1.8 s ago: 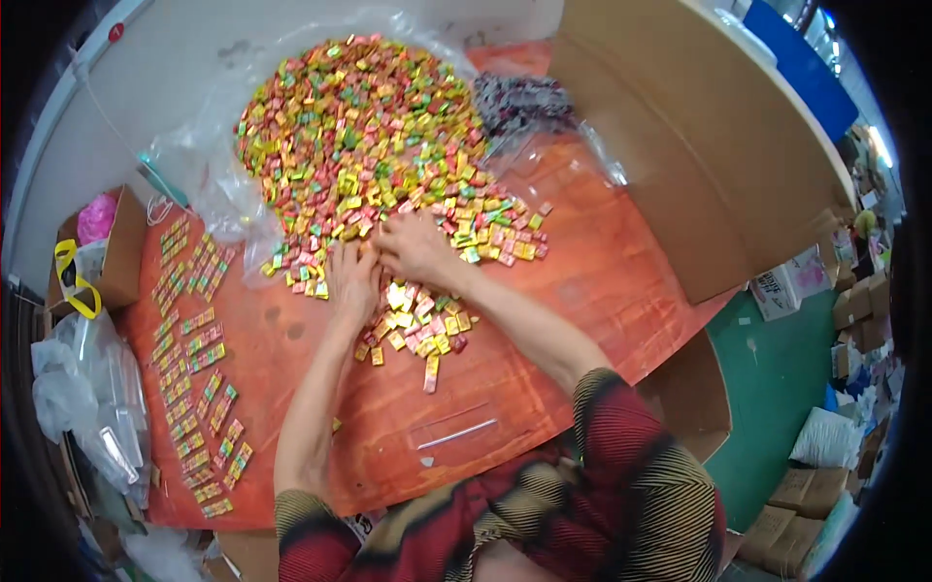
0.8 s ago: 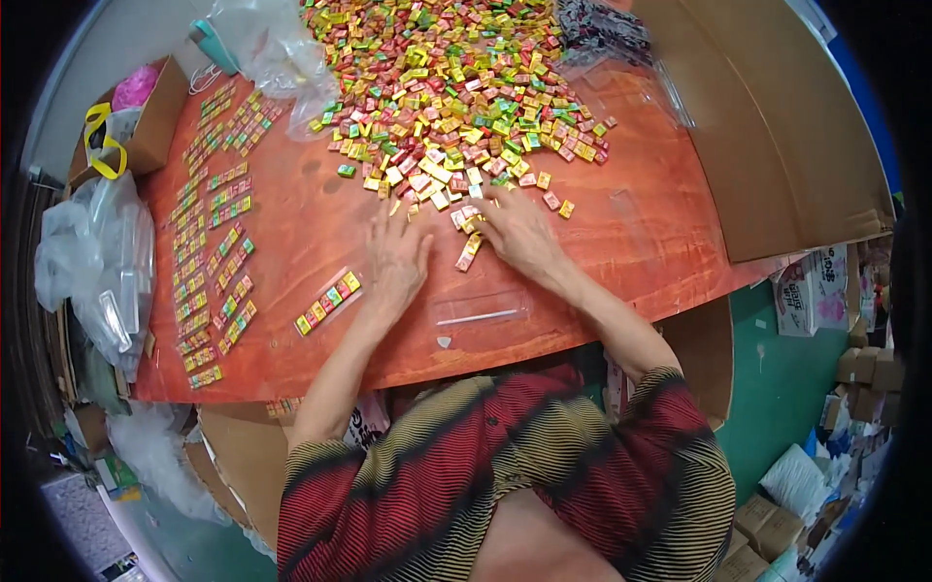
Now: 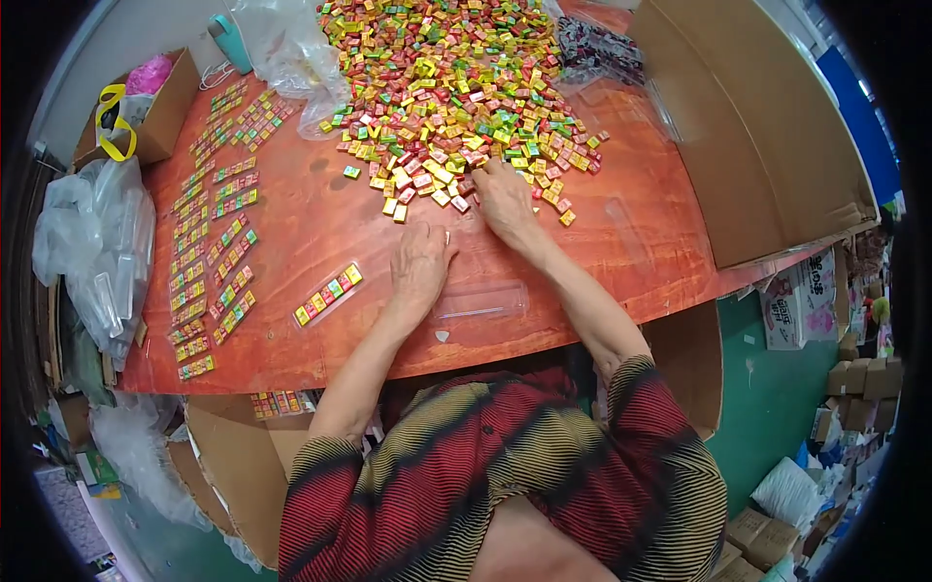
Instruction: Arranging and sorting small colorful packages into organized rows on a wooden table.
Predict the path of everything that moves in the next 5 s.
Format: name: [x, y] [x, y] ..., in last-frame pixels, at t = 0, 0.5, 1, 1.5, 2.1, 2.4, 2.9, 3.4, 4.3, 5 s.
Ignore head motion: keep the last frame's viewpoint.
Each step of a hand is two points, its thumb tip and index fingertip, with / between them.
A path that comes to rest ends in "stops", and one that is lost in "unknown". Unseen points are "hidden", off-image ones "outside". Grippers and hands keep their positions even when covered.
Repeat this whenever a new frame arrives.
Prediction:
small green packet: hidden [472, 207] [472, 207] [472, 207] [472, 207] [472, 207] [421, 248] [418, 247] [432, 230] hidden
left hand: [456, 252]/[442, 239] [449, 259]/[432, 243] [446, 259]/[431, 245] [446, 263]/[431, 242] [432, 264]/[425, 244] [440, 271]/[427, 238] [446, 269]/[436, 245] [435, 272]/[425, 241] [446, 247]/[438, 224] [462, 250]/[459, 217]
right hand: [482, 189]/[483, 186] [499, 209]/[494, 198] [471, 214]/[462, 202] [511, 221]/[512, 202] [465, 232]/[458, 211] [421, 212]/[413, 203] [432, 211]/[424, 202] [451, 241]/[448, 227] [468, 238]/[464, 217] [474, 236]/[477, 219]

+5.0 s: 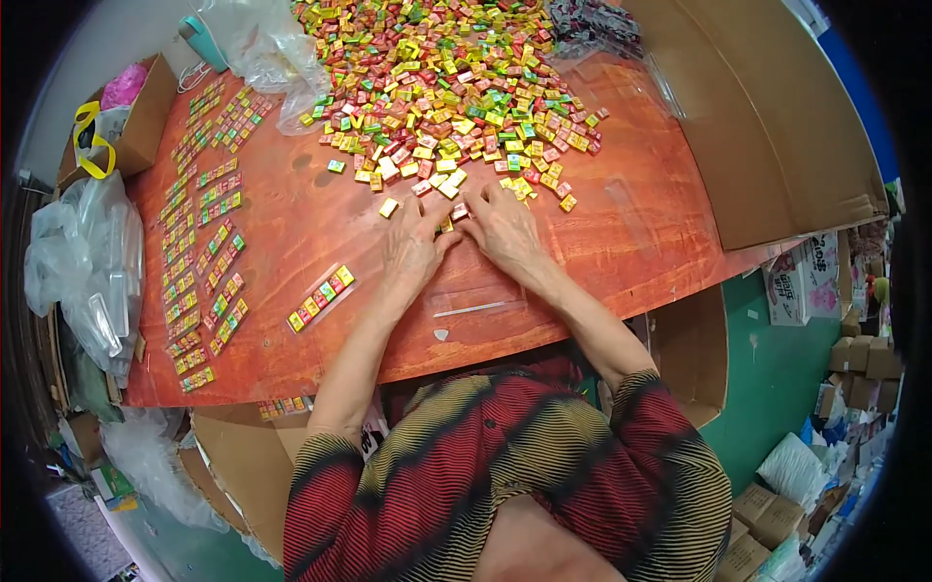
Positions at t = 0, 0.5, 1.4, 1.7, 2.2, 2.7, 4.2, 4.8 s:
small yellow packet: [446, 226] [437, 227] [423, 230] [417, 235] [428, 234] [441, 235] hidden hidden
small pink packet: [459, 211] [440, 228] [440, 228] [440, 228] [440, 228] [440, 228] [457, 228] [449, 233]
small yellow packet: hidden hidden [475, 177] [475, 177] [475, 177] [475, 177] [481, 225] [483, 225]
left hand: [460, 237]/[456, 203] [462, 221]/[456, 200] [426, 242]/[423, 220] [426, 251]/[420, 224] [435, 249]/[429, 224] [459, 250]/[445, 219] [454, 246]/[449, 223] [447, 251]/[443, 227]
right hand: [472, 222]/[475, 205] [469, 186]/[467, 181] [464, 212]/[461, 207] [439, 231]/[438, 225] [467, 226]/[459, 209] [471, 223]/[477, 207] [500, 227]/[493, 215] [469, 249]/[463, 220]

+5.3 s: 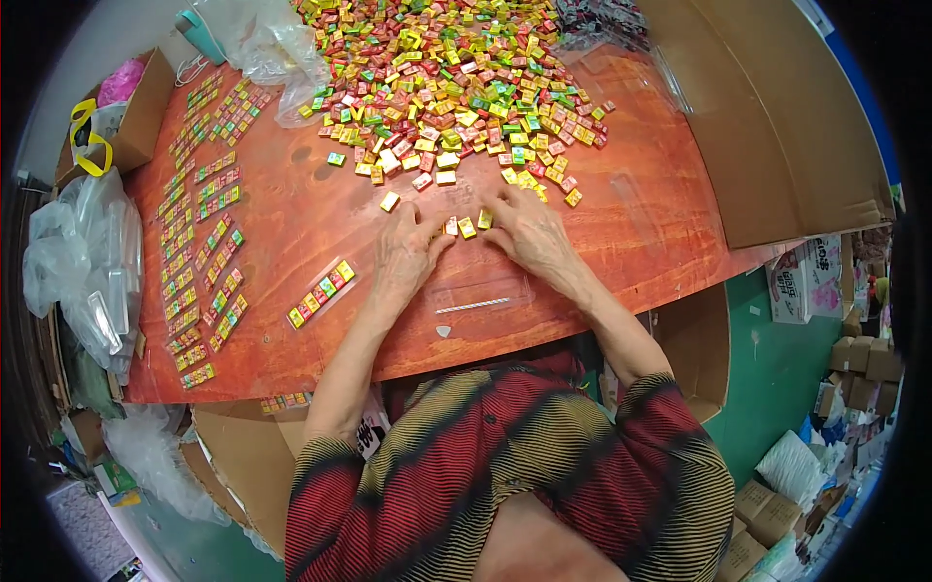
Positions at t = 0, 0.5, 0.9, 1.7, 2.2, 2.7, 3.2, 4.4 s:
clear plastic tray: [481, 298] [481, 298] [481, 298] [481, 298] [481, 298] [481, 292] [482, 293] [269, 320]
clear tray of five colorful packets: [320, 294] [320, 294] [320, 294] [320, 294] [320, 294] [320, 294] [320, 294] [286, 274]
small green packet: hidden hidden hidden [435, 231] [444, 234] [453, 293] [455, 295] hidden
small yellow packet: hidden hidden hidden [447, 229] [452, 233] [468, 292] [469, 293] hidden
small pink packet: [451, 226] [455, 222] [458, 224] [457, 223] [460, 237] [483, 295] [478, 296] hidden
small yellow packet: [466, 227] [466, 227] [469, 224] [470, 226] [469, 232] [493, 286] [495, 287] hidden
small yellow packet: [485, 218] [484, 218] [481, 219] hidden hidden [503, 283] [506, 283] hidden
empty clear plastic tray: [632, 208] [632, 208] [632, 208] [632, 208] [632, 208] [632, 208] [632, 208] [623, 232]
left hand: [452, 243]/[446, 220] [452, 242]/[446, 217] [460, 240]/[454, 211] [441, 250]/[443, 221] [458, 251]/[454, 227] [470, 333]/[457, 290] [467, 342]/[442, 290] [320, 301]/[290, 275]
right hand: [492, 236]/[489, 208] [497, 223]/[503, 196] [482, 243]/[487, 206] [480, 242]/[475, 216] [483, 246]/[477, 225] [511, 334]/[510, 283] unknown

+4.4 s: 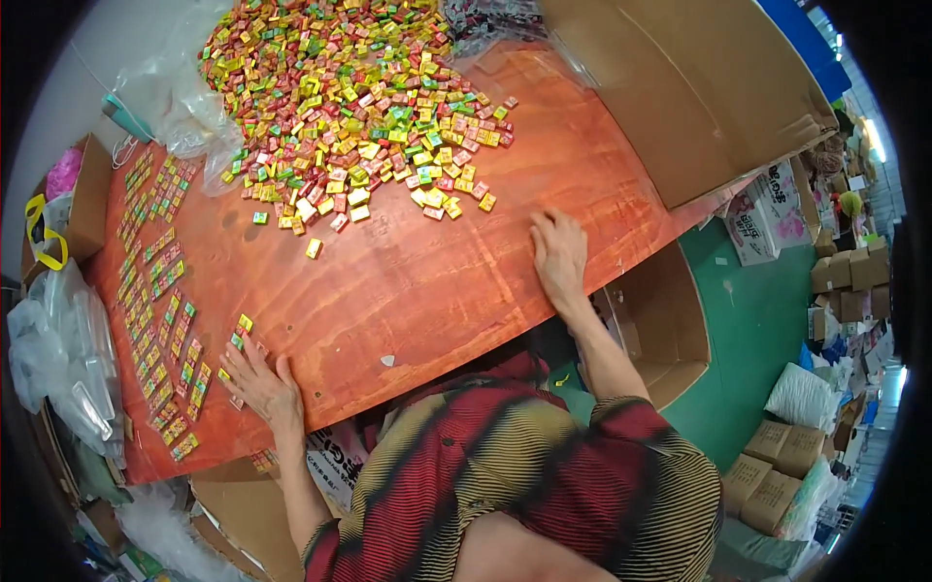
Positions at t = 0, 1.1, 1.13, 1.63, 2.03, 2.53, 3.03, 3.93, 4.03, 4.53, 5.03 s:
empty clear plastic tray: [545, 226] [405, 307] stops
empty clear plastic tray: [572, 61] [572, 61] [572, 61] [565, 53] [533, 82] hidden hidden hidden hidden hidden hidden
empty clear plastic tray: hidden [482, 71] [488, 69] [553, 139] stops
empty clear plastic tray: hidden hidden hidden hidden hidden hidden hidden outside [468, 3] [514, 8] hidden
empty clear plastic tray: hidden hidden hidden hidden hidden hidden hidden [497, 31] [497, 31] [497, 31] [469, 20]
left hand: [278, 357]/[244, 338] [357, 372]/[332, 341] [357, 371]/[331, 340] [346, 368]/[324, 339] [343, 368]/[321, 340] [336, 353]/[317, 324] [345, 382]/[310, 356] [366, 434]/[327, 409] [367, 436]/[327, 410] [372, 435]/[334, 409] [373, 437]/[333, 414]
right hand: [539, 236]/[539, 219] [500, 82]/[491, 77] [504, 88]/[495, 80] [555, 79]/[562, 69] [550, 113]/[550, 100] [545, 154]/[558, 149] [509, 22]/[508, 18] [470, 12]/outside [473, 9]/[481, 2] [523, 23]/[523, 8] [496, 45]/[488, 15]

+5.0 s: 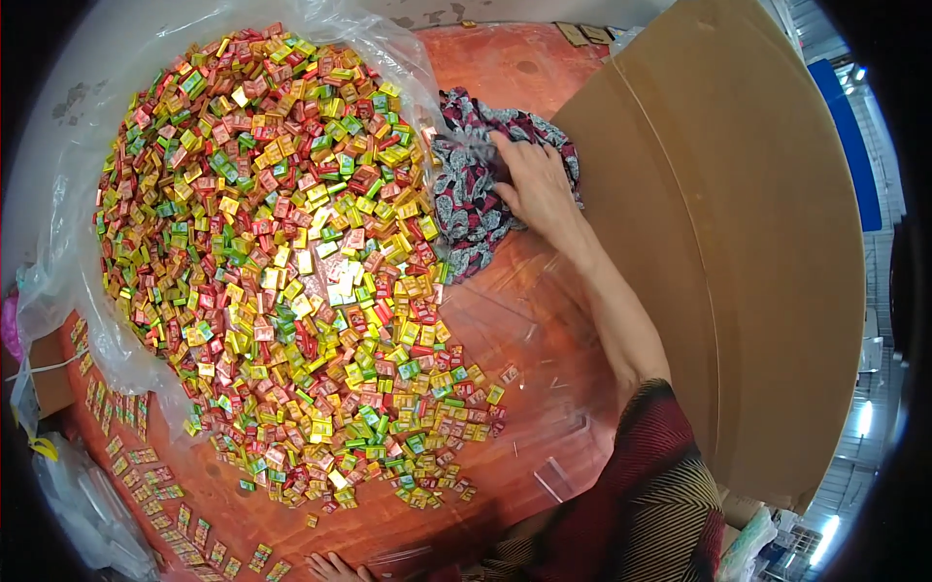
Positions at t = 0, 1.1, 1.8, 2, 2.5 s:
empty clear plastic tray: [550, 434] [550, 434] [512, 386] [521, 389] [447, 476]
left hand: [366, 564]/[332, 551] [353, 565]/[318, 551] [347, 529]/[317, 517] [342, 526]/[316, 516] [388, 513]/[377, 504]
right hand: [506, 194]/[504, 140] [497, 248]/[499, 235] [536, 389]/[538, 383] [536, 387]/[537, 384] [470, 474]/[473, 471]

